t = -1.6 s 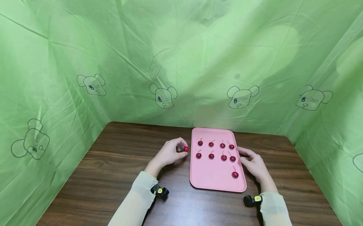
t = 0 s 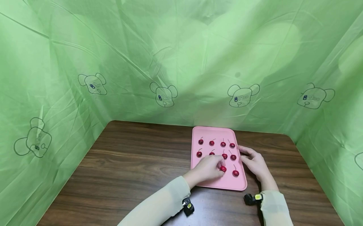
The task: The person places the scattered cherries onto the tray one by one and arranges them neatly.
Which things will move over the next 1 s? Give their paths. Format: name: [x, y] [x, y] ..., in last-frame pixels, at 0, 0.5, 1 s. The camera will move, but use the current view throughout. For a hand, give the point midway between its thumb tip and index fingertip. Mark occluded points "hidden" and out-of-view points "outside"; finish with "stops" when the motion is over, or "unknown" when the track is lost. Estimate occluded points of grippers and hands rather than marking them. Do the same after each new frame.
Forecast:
left hand: [223, 172] [223, 174] [217, 167]

